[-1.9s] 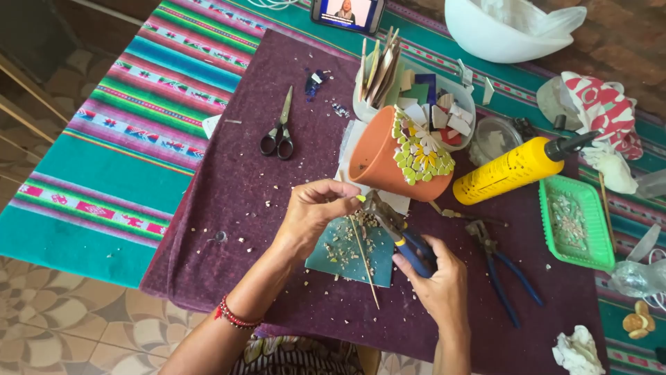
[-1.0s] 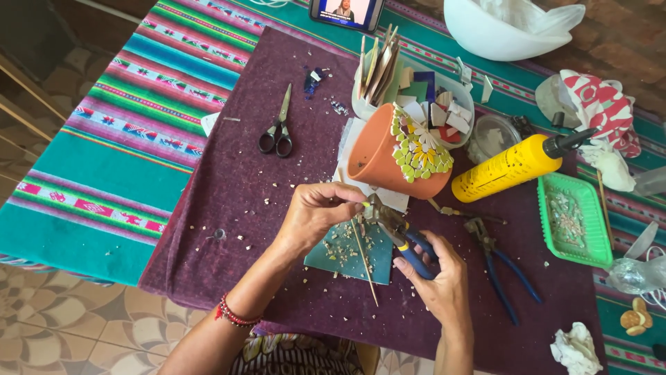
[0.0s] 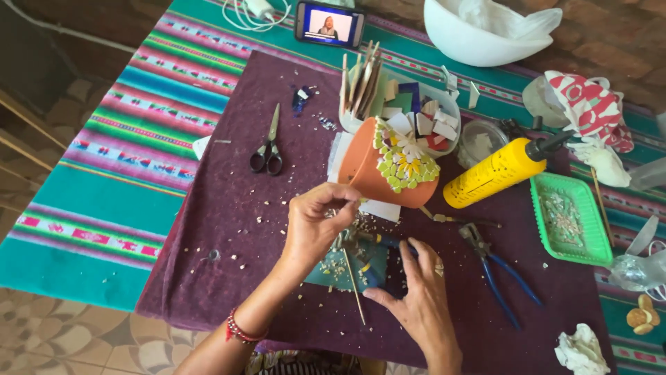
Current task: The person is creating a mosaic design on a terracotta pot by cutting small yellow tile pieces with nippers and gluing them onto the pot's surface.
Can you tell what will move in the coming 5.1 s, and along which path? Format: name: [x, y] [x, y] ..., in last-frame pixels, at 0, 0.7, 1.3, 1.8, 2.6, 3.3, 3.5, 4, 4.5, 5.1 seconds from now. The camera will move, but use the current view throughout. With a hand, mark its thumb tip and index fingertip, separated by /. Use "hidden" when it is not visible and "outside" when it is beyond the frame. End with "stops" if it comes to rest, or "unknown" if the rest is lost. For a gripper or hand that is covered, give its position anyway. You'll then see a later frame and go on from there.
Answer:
yellow glue bottle: [497, 172] [497, 172] [497, 172] [507, 165] [497, 188] [589, 122] [541, 118] [504, 121] [500, 121] [495, 118]
small yellow tile piece: [362, 200] [380, 155] [465, 177] [533, 192] [522, 254] [369, 153] [376, 161] hidden hidden hidden
left hand: [355, 203]/[360, 202] [373, 156]/[377, 156] [457, 179]/[460, 176] [529, 190]/[528, 188] [511, 249]/[518, 245] [362, 156]/[361, 153] [370, 163]/[370, 159] [362, 165]/[364, 162] stops
right hand: [365, 291]/[401, 242] [403, 154]/[397, 147] [495, 169]/[527, 165] [498, 177]/[517, 169] [491, 234]/[540, 183] [531, 125]/[566, 101] [469, 117]/[523, 100] [430, 122]/[511, 93] [427, 122]/[507, 92] [425, 120]/[491, 95]

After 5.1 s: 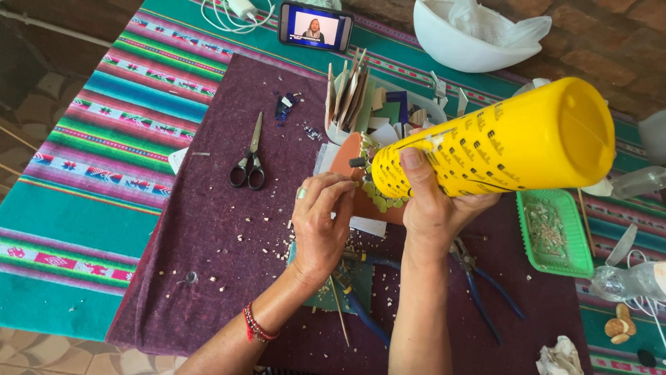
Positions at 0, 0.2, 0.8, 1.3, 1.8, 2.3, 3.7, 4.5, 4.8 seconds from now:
yellow glue bottle: [487, 148] [488, 148] [522, 159] [503, 194] [508, 203] [468, 242] stops
small yellow tile piece: hidden hidden hidden hidden [369, 189] [448, 248] [371, 181] [373, 170] [362, 179]
left hand: [350, 185]/[352, 185] [350, 186]/[352, 184] [353, 184]/[354, 182] [360, 185]/[368, 181] [361, 192]/[366, 192] [439, 250]/[448, 246] [364, 187]/[374, 186] [336, 189]/[352, 172] [340, 201]/[328, 169]
right hand: [414, 149]/[483, 124] [416, 149]/[487, 124] [457, 149]/[509, 135] [529, 190]/[520, 177] [528, 210]/[487, 187] [480, 246]/[453, 229] [383, 195]/[380, 187] [377, 168]/[391, 160] [367, 178]/[379, 168]

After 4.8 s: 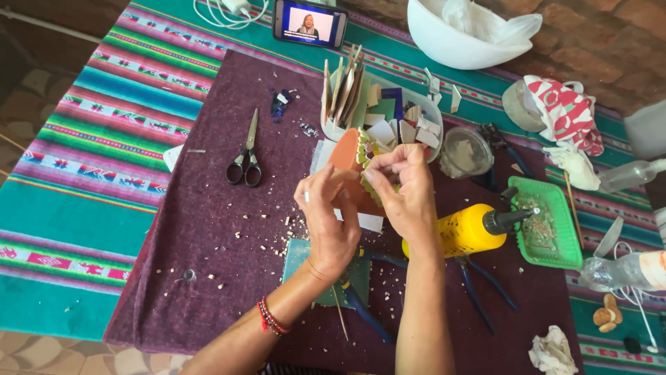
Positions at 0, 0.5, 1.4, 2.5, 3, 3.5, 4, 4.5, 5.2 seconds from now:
left hand: [342, 195]/[331, 162] [341, 193]/[332, 161] [346, 193]/[342, 161] [356, 177]/[349, 153] [362, 175]/[363, 159] [364, 175]/[362, 165] [362, 175]/[367, 165] [360, 177]/[365, 165] [366, 178]/[369, 167]
right hand: [369, 171]/[381, 161] [368, 168]/[378, 162] [385, 195]/[382, 197] [392, 196]/[391, 197] [386, 196]/[409, 162] [384, 202]/[419, 164] [384, 203]/[417, 164] [393, 204]/[426, 164] [375, 245]/[374, 230]

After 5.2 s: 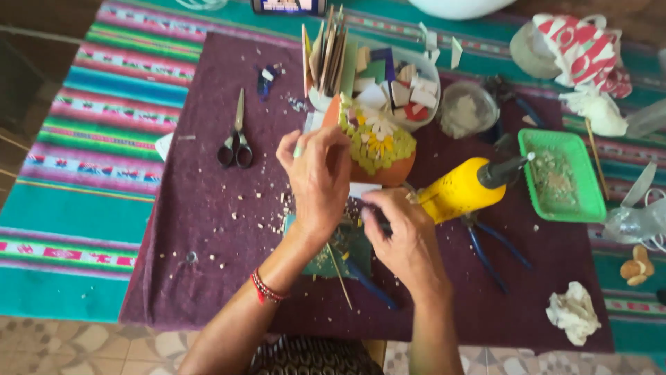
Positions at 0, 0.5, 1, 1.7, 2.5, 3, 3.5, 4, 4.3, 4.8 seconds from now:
blue-handled tile nippers with yellow collars: [352, 247] [356, 248] [372, 239] [373, 238] [376, 234] [373, 236] [347, 245] stops
small yellow tile piece: hidden hidden hidden [321, 217] [323, 210] [325, 205] [337, 190] [346, 143] [352, 139] [344, 133]
left hand: [346, 144]/[344, 131] [361, 215]/[361, 207] [341, 234]/[339, 222] [313, 215]/[299, 208] [302, 214]/[310, 215] [320, 206]/[303, 185] [332, 193]/[322, 160] [338, 151]/[320, 104] [324, 151]/[306, 111] [329, 159]/[315, 118]
right hand: [362, 213]/[358, 197] [350, 286]/[356, 230] [373, 274]/[381, 218] [388, 266]/[381, 221] [384, 261]/[383, 221] [356, 254]/[381, 224] [340, 240]/[357, 208] [354, 147]/[349, 138] [359, 141]/[352, 133] [358, 142]/[343, 138]

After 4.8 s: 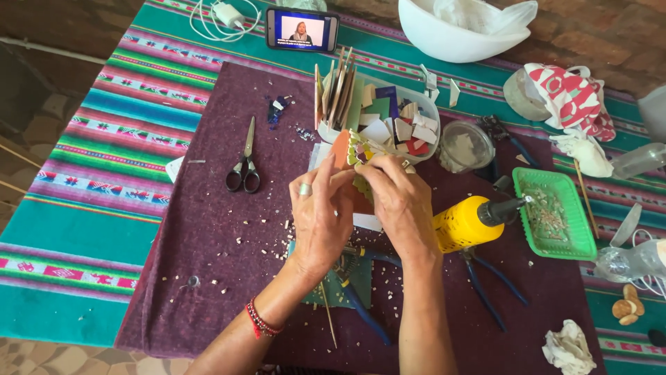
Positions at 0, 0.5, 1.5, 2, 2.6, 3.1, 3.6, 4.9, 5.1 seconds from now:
small yellow tile piece: [356, 167] hidden hidden hidden [364, 183] [359, 187] [359, 180] [351, 172] [354, 169]
left hand: [340, 190]/[332, 153] [331, 192]/[322, 155] [340, 204]/[344, 174] [349, 199]/[349, 171] [370, 193]/[353, 162] [350, 184]/[334, 162] [354, 180]/[343, 161] [337, 191]/[341, 160] [339, 190]/[349, 160]
right hand: [369, 176]/[355, 171] [389, 167]/[377, 154] [387, 197]/[389, 188] [378, 189]/[378, 189] [363, 184]/[360, 183] [368, 192]/[386, 169] [361, 183]/[361, 177] [357, 185]/[353, 177] [356, 186]/[351, 179]

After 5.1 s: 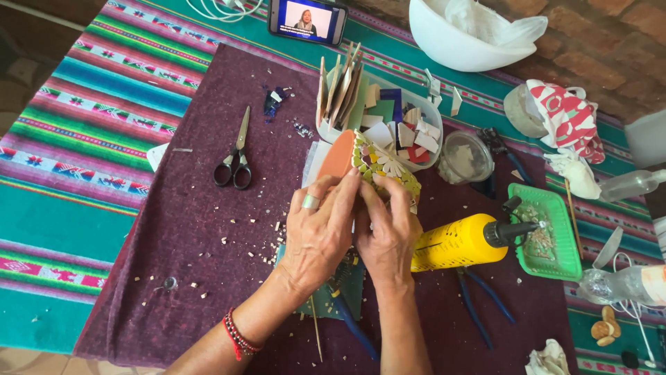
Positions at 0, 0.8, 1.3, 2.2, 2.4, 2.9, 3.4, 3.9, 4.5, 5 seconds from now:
left hand: [344, 198]/[359, 168] [341, 200]/[357, 169] [338, 201]/[354, 171] [336, 207]/[355, 174] [337, 206]/[356, 175] [336, 207]/[357, 176] [338, 211]/[353, 180] [363, 221]/[376, 200] [367, 238]/[376, 209] [358, 219]/[370, 208]
right hand: [359, 194]/[355, 186] [377, 197]/[361, 182] [391, 196]/[386, 178] [383, 197]/[382, 171] [380, 197]/[381, 171] [384, 209]/[411, 175] [383, 208]/[424, 181] [371, 205]/[389, 186] [371, 211]/[390, 208] [368, 207]/[370, 222]

